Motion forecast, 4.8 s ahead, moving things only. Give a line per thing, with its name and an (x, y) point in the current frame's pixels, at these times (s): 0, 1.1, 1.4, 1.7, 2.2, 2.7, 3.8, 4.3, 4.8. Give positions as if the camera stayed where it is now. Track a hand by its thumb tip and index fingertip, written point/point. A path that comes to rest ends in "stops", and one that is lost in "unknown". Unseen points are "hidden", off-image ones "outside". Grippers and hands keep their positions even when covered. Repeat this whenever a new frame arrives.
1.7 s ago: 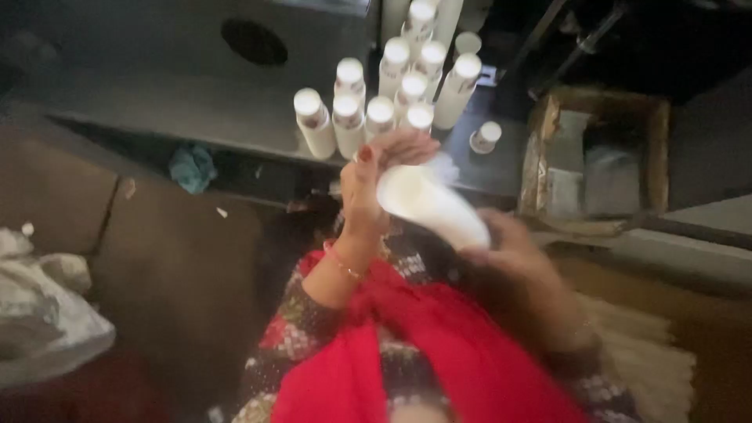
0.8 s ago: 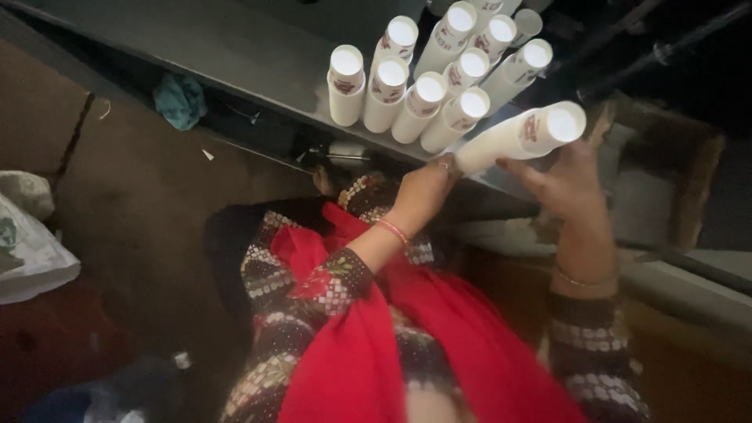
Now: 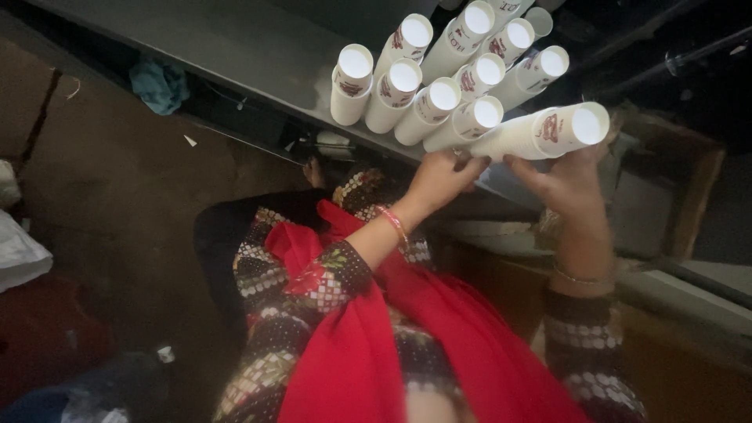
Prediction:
stack of white paper cups: (538, 134) (468, 146) (452, 133) (459, 116) stops
stack of white paper cups: hidden hidden hidden hidden outside (604, 96) (600, 121) (531, 93) (532, 97)
left hand: (487, 159)/(475, 175) (437, 164)/(429, 169) (402, 171)/(393, 174) (386, 174)/(383, 170) (364, 178)/(355, 179) (378, 185)/(372, 183) (422, 149)/(418, 153) (438, 136)/(431, 146) (439, 133)/(431, 144)
right hand: (507, 160)/(526, 127) (448, 168)/(466, 147) (439, 158)/(458, 138) (584, 57)/(589, 51) outside (618, 89)/(640, 59) (492, 142)/(524, 107) (462, 135)/(465, 91) (463, 131)/(469, 90)

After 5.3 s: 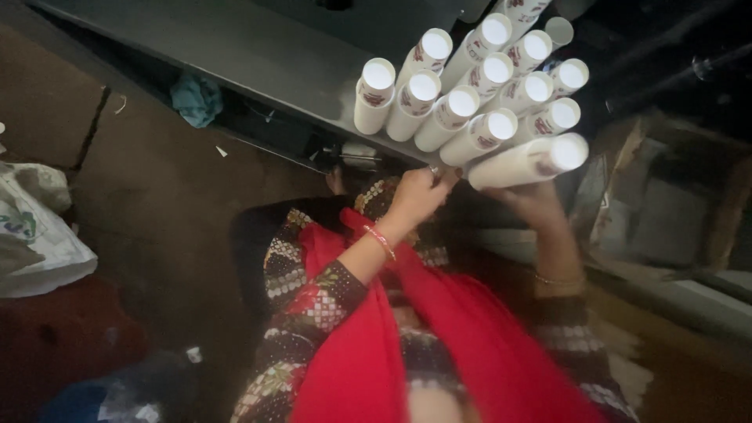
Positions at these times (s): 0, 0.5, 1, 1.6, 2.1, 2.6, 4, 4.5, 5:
stack of white paper cups: (529, 162) (521, 148) (531, 141) (526, 142) (526, 142) (526, 142) (526, 142) (474, 188) (494, 242)
clear plastic sleeve: hidden hidden hidden hidden hidden (550, 220) (555, 180) (481, 189) (499, 235)
left hand: (458, 172)/(445, 187) (483, 168)/(463, 178) (501, 161)/(494, 161) (452, 194)/(440, 206) (447, 194)/(438, 208) (516, 207)/(521, 186) (500, 174)/(507, 173) (449, 170)/(448, 166) (496, 209)/(508, 194)
right hand: (493, 194)/(505, 160) (493, 181)/(499, 146) (516, 154)/(542, 118) (556, 150)/(584, 141) (630, 176)/(626, 168) (599, 208)/(599, 211) (551, 150)/(549, 150) (493, 171)/(487, 158) (548, 183)/(546, 179)

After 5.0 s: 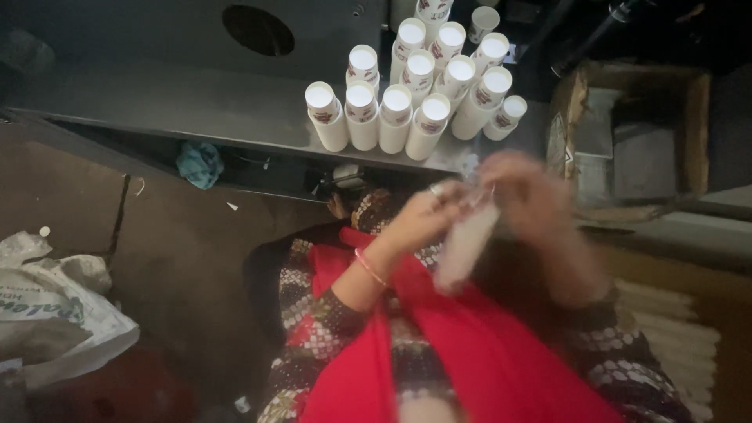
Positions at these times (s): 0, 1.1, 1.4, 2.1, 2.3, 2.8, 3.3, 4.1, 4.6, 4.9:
stack of white paper cups: (482, 102) (482, 102) (482, 102) (482, 102) (468, 99) (452, 129) (452, 129) (456, 132) (449, 227) (451, 232)
clear plastic sleeve: hidden hidden hidden (466, 205) (455, 225) (466, 232) (456, 214) (499, 133) (449, 220) (456, 222)
right hand: (494, 176)/(493, 173) (584, 141)/(583, 127) (595, 126)/(597, 109) (478, 206)/(473, 203) (482, 106)/(499, 87) (497, 139)/(500, 130) (467, 188)/(464, 205) (470, 113)/(464, 100) (460, 164)/(460, 160) (492, 169)/(489, 164)

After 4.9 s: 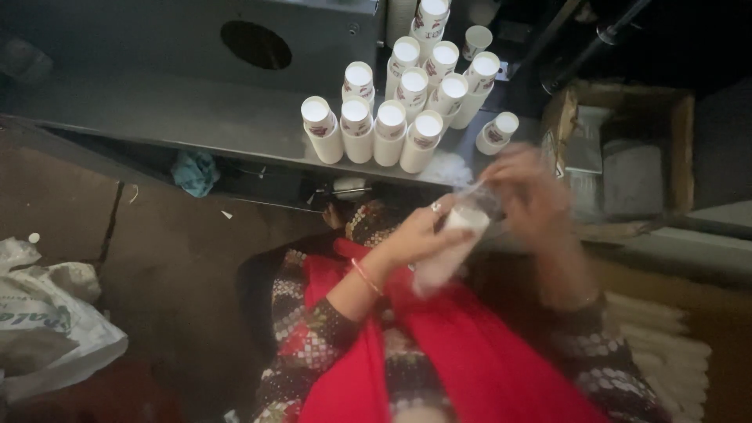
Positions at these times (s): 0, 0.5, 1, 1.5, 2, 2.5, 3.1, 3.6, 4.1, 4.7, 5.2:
stack of white paper cups: (450, 249) (589, 253) hidden hidden hidden hidden hidden hidden hidden hidden hidden
stack of white paper cups: (475, 88) (475, 88) (475, 88) (475, 88) (475, 88) (475, 88) (444, 146) (447, 148) (447, 148) (452, 143) (450, 244)
short stack of white paper cups: (497, 133) (497, 133) (502, 137) (528, 117) stops
clear plastic sleeve: (455, 239) (587, 253) hidden hidden hidden hidden hidden hidden hidden hidden hidden
clear plastic sleeve: hidden hidden hidden hidden (580, 173) (444, 216) (450, 253) (447, 233) (455, 240) (471, 145) (451, 235)
left hand: (464, 224)/(468, 207) (455, 216)/(456, 213) (450, 212)/(449, 212) (453, 215)/(451, 216) (457, 200)/(462, 201) (428, 181)/(431, 185) (444, 230)/(445, 226) (439, 210)/(448, 190) (451, 231)/(439, 234) (425, 148)/(429, 145) (434, 176)/(436, 169)
right hand: (490, 188)/(487, 183) (603, 255)/(618, 260) (502, 137)/(496, 126) (580, 178)/(574, 163) (604, 167)/(599, 160) (475, 195)/(467, 184) (456, 154)/(470, 125) (449, 223)/(446, 223) (450, 221)/(455, 218) (464, 115)/(468, 114) (451, 187)/(449, 182)

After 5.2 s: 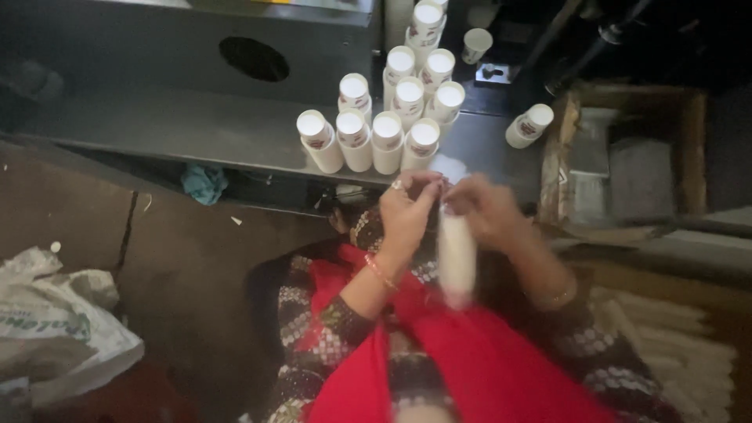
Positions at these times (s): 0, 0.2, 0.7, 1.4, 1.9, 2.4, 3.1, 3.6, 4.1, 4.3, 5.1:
stack of white paper cups: (456, 256) (463, 266) (532, 251) hidden hidden hidden hidden hidden hidden hidden hidden
stack of white paper cups: (444, 107) (444, 107) (444, 107) (444, 107) (444, 107) (444, 107) (444, 107) (444, 107) (444, 107) (444, 107) (456, 276)
clear plastic sleeve: (456, 247) (460, 257) (529, 253) hidden hidden hidden hidden hidden hidden hidden hidden
clear plastic sleeve: hidden hidden hidden hidden (531, 220) (448, 252) (481, 261) (465, 246) (475, 236) (503, 151) (456, 264)
left hand: (438, 188)/(439, 181) (447, 212)/(453, 206) (475, 237)/(478, 229) (444, 219)/(446, 221) (481, 203)/(483, 209) (442, 203)/(434, 212) (449, 250)/(464, 232) (438, 226)/(434, 234) (460, 232)/(457, 226) (436, 162)/(441, 156) (447, 204)/(453, 195)
right hand: (455, 199)/(453, 193) (462, 220)/(457, 215) (541, 259)/(551, 252) (590, 164)/(582, 147) (561, 209)/(552, 219) (460, 137)/(472, 122) (478, 187)/(486, 167) (471, 218)/(463, 230) (466, 189)/(467, 194) (486, 126)/(483, 121) (467, 211)/(462, 207)

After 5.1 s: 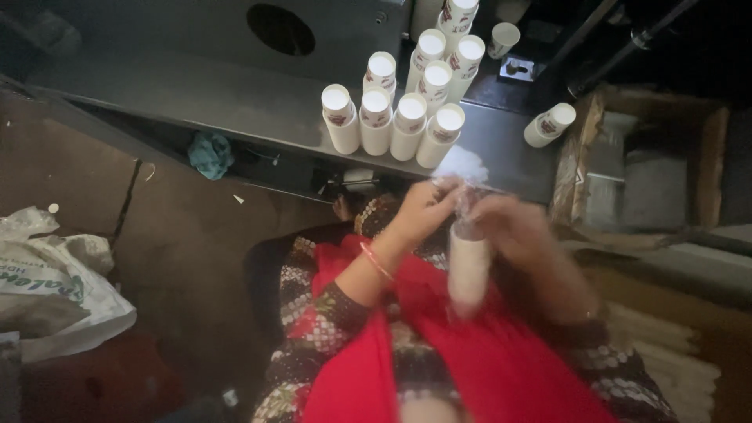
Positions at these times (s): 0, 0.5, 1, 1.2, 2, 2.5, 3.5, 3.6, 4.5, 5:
stack of white paper cups: (468, 268) (524, 249) hidden hidden hidden hidden hidden hidden hidden hidden
stack of white paper cups: (463, 67) (463, 67) (463, 67) (463, 67) (463, 67) (459, 78) (473, 144) (473, 144) (476, 169) (471, 275)
clear plastic sleeve: (468, 256) (522, 250) hidden hidden hidden hidden hidden hidden hidden hidden
clear plastic sleeve: hidden hidden hidden hidden (479, 220) (467, 249) (477, 242) (469, 239) (503, 171) (470, 262)
left hand: (464, 195)/(471, 186) (500, 237)/(498, 223) (479, 223)/(477, 223) (461, 215)/(461, 215) (465, 194)/(468, 191) (453, 222)/(449, 220) (458, 210)/(463, 207) (461, 214)/(456, 228) (443, 177)/(445, 175) (469, 184)/(476, 175)
right hand: (484, 203)/(479, 198) (540, 260)/(536, 252) (602, 158)/(602, 165) (593, 162)/(590, 150) (511, 233)/(502, 240) (455, 79)/(473, 58) (487, 212)/(479, 224) (480, 213)/(476, 230) (472, 176)/(473, 168) (472, 216)/(474, 209)

